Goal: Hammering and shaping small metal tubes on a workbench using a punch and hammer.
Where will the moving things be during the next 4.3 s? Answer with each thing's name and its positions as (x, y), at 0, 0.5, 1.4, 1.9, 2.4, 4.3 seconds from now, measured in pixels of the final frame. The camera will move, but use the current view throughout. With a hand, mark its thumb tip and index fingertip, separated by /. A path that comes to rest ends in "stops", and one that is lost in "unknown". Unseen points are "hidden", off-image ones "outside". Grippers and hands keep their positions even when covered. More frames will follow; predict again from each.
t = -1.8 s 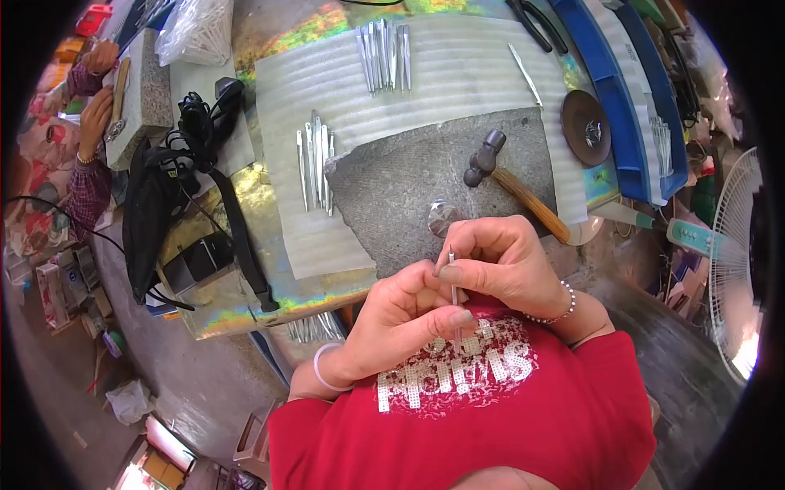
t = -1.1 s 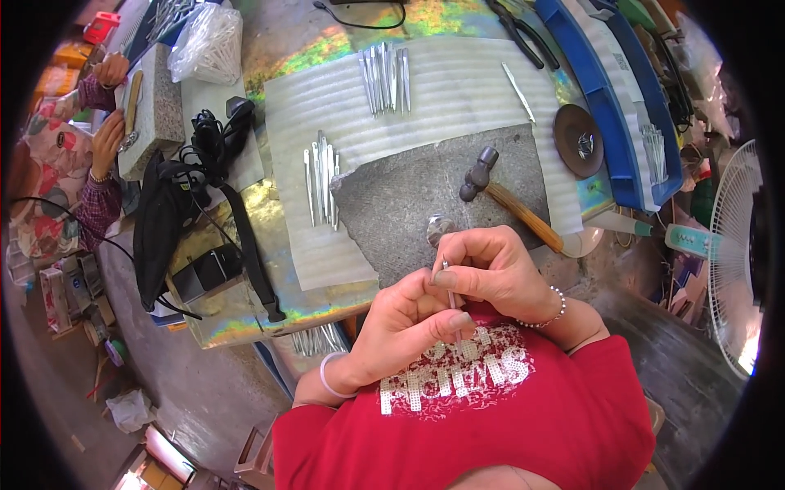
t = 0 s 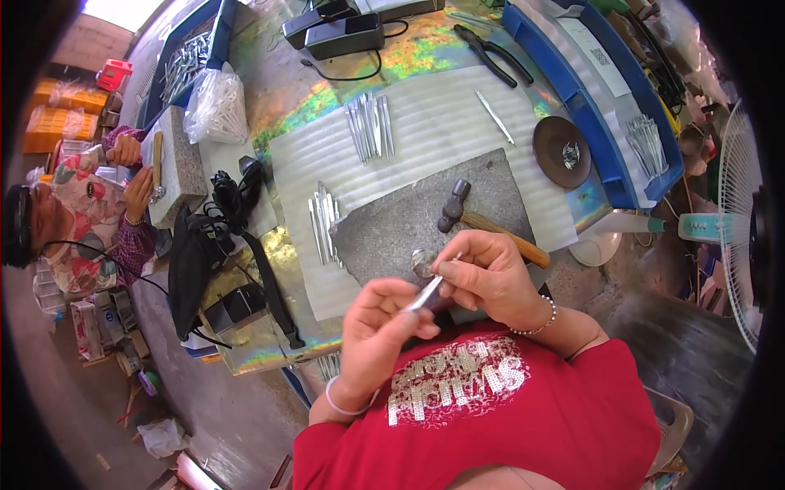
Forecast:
ball-peen hammer with wooden handle: (481, 223) (481, 223) (476, 223) (595, 181) (576, 159) (587, 142)
slim silver metal tube tool: (424, 295) (352, 153) hidden hidden hidden hidden
slim silver metal tube tool: hidden hidden (317, 225) (296, 257) (368, 285) hidden
left hand: (410, 314)/(407, 289) (344, 119)/(348, 117) (312, 236)/(306, 212) (292, 253)/(284, 228) (382, 285)/(368, 274) (359, 264)/(347, 252)
right hand: (447, 268)/(440, 268) (479, 287)/(474, 271) (497, 246)/(484, 213) (581, 181)/(579, 169) (574, 166)/(580, 166) (575, 153)/(581, 149)

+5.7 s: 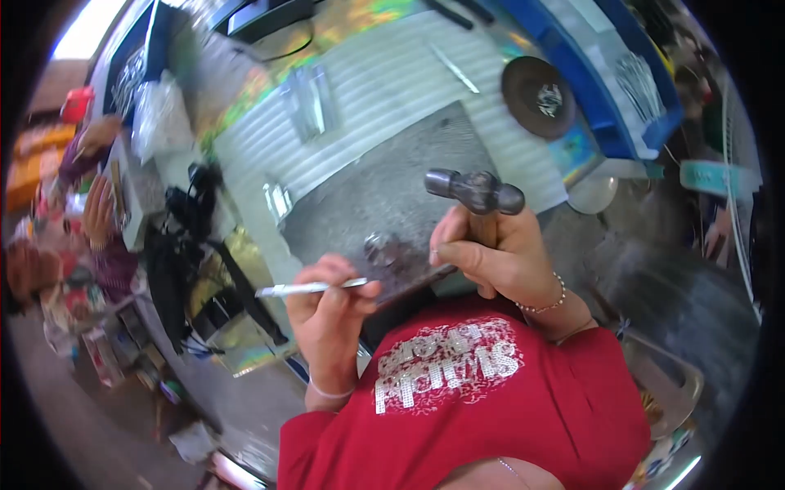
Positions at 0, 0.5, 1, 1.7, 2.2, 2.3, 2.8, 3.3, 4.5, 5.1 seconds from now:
ball-peen hammer with wooden handle: (482, 218) (434, 251) (424, 297) (392, 242) (439, 224) (442, 223) (442, 229) (434, 243) (418, 347) (383, 334)
slim silver metal tube tool: (312, 288) (348, 277) (344, 281) (300, 288) (328, 266) (332, 266) (333, 269) (391, 288) (392, 262) (392, 264)
left hand: (333, 289)/(331, 277) (348, 285)/(366, 272) (350, 284)/(366, 271) (315, 291)/(320, 283) (362, 262)/(367, 256) (365, 260)/(368, 254) (365, 260)/(368, 254) (381, 276)/(383, 258) (392, 267)/(388, 263) (401, 277)/(394, 266)
right hand: (442, 252)/(441, 246) (399, 288)/(401, 275) (392, 297)/(394, 273) (396, 264)/(382, 224) (431, 241)/(426, 213) (430, 244)/(426, 218) (430, 247)/(427, 221) (429, 275)/(410, 228) (459, 348)/(418, 315) (407, 325)/(372, 313)

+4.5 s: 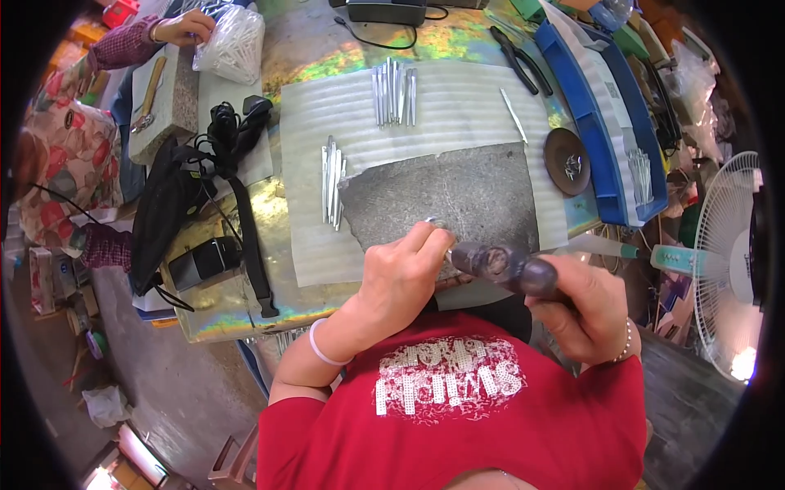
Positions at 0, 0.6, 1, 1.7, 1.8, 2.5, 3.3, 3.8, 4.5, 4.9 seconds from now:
ball-peen hammer with wooden handle: (534, 282) (486, 280) (536, 289) (513, 291) (532, 289) (509, 198) (497, 199) stops
slim silver metal tube tool: (444, 249) (444, 250) (445, 252) (442, 246) (442, 247) (382, 212) (369, 242) (445, 232) (469, 256) (470, 262)
slim silver metal tube tool with pointed tip: (514, 115) (514, 115) (514, 115) (514, 115) (514, 115) (514, 115) (506, 97) (512, 253) (484, 251) (486, 255)
left hand: (439, 254)/(443, 248) (446, 264)/(450, 250) (431, 251)/(445, 244) (435, 248)/(446, 245) (436, 243)/(445, 239) (404, 221)/(421, 225) (401, 247)/(403, 229) (448, 253)/(460, 233) (461, 278)/(456, 263) (466, 285)/(462, 269)
right hand: (528, 310)/(528, 262) (481, 290)/(476, 262) (536, 315)/(534, 265) (547, 322)/(542, 277) (540, 311)/(534, 262) (518, 229)/(516, 186) (511, 106)/(512, 92) (508, 246)/(504, 230) (470, 262)/(477, 247) (473, 270)/(479, 252)

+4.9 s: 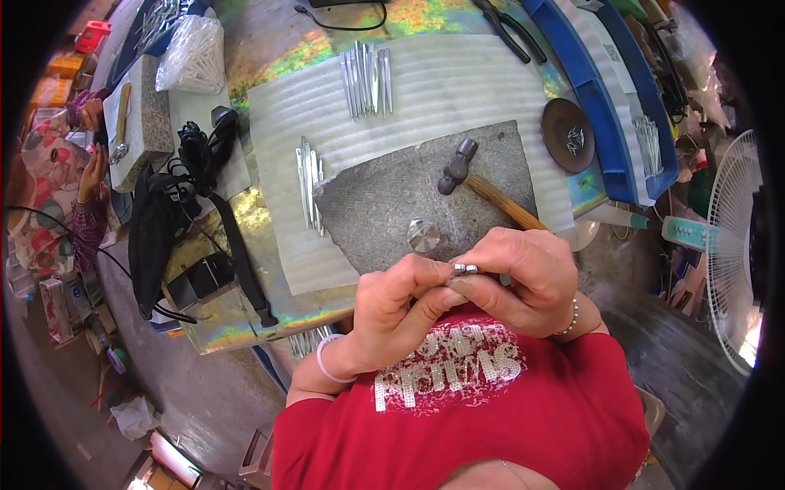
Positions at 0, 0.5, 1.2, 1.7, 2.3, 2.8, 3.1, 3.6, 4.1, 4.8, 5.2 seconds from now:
ball-peen hammer with wooden handle: (488, 192) (488, 192) (488, 192) (488, 192) (488, 192) (486, 191) (495, 211) (507, 234) (501, 236) stops
slim silver metal tube tool: (459, 269) (455, 259) (447, 289) (455, 283) (368, 271) (374, 243) (377, 246) (379, 244) (374, 242) (380, 239) (384, 243)
slim silver metal tube tool with pointed tip: (471, 269) (467, 262) (451, 289) (463, 278) (502, 80) (493, 79) stops
left hand: (455, 295)/(450, 279) (458, 288)/(446, 288) (463, 278)/(454, 271) (471, 278)/(458, 272) (388, 264)/(384, 258) (410, 244)/(412, 240) (407, 245)/(413, 239) (414, 242)/(415, 239) (411, 240)/(411, 239) (414, 238)/(414, 237) (418, 246)/(418, 241)
right hand: (459, 284)/(463, 267) (458, 274)/(465, 266) (453, 227)/(464, 241) (470, 221)/(474, 238) (487, 50)/(493, 46) (506, 220)/(500, 182) (508, 233)/(506, 204) (506, 255)/(505, 224) (499, 250)/(499, 225) (496, 261)/(493, 227) (498, 270)/(495, 232)

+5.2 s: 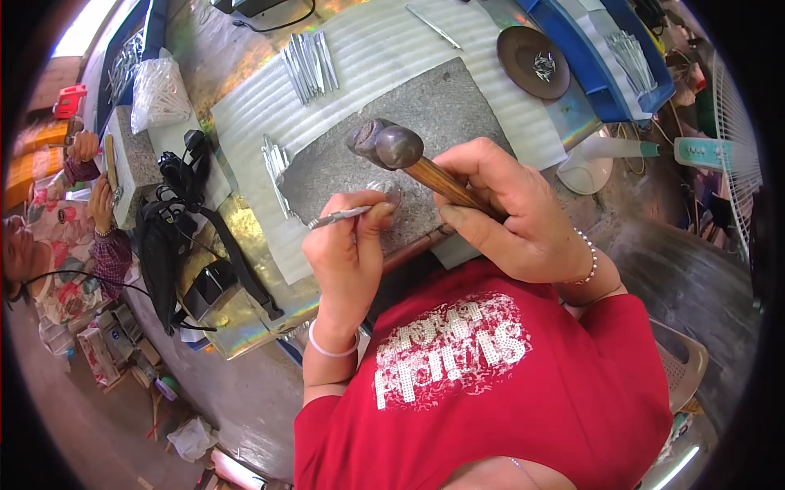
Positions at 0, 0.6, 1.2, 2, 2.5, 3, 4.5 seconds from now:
ball-peen hammer with wooden handle: (437, 180) (368, 241) (456, 235) (439, 122) (443, 130) stops
slim silver metal tube tool: (345, 214) hidden hidden (297, 234) (354, 234) (403, 241) (412, 266)
left hand: (381, 210)/(379, 204) (411, 231)/(399, 213) (391, 212)/(395, 204) (310, 238)/(333, 227) (359, 231)/(369, 218) (413, 267)/(404, 249) (417, 276)/(425, 254)
right hand: (452, 215)/(437, 173) (377, 262)/(376, 231) (493, 274)/(441, 221) (464, 146)/(445, 107) (397, 233)/(385, 215) (398, 228)/(396, 219) (397, 228)/(392, 233)

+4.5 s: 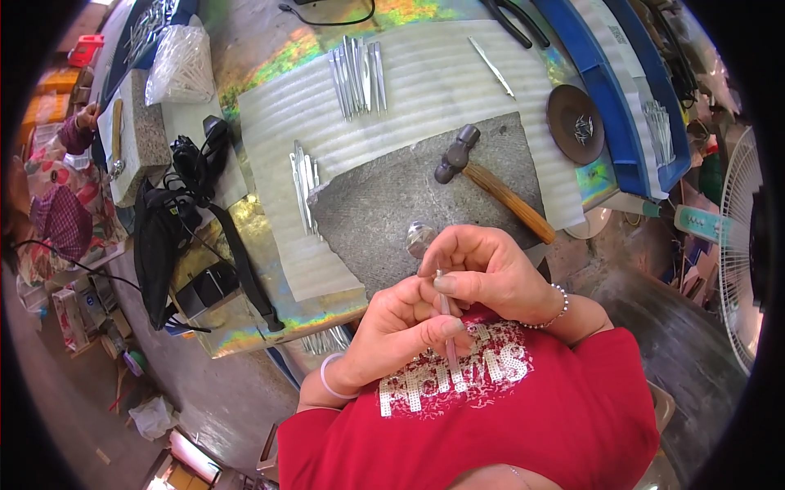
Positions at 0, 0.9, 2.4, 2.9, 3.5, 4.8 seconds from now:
slim silver metal tube tool: (446, 316) (459, 301) (435, 333) (426, 362) (428, 371) (427, 347)
left hand: (448, 325)/(456, 303) (472, 317)/(468, 293) (443, 343)/(453, 335) (429, 355)/(442, 359) (431, 366)/(440, 362) (427, 346)/(433, 301)
right hand: (440, 280)/(434, 283) (458, 272)/(446, 273) (435, 301)/(427, 305) (426, 330)/(422, 334) (428, 344)/(421, 333) (432, 319)/(417, 291)

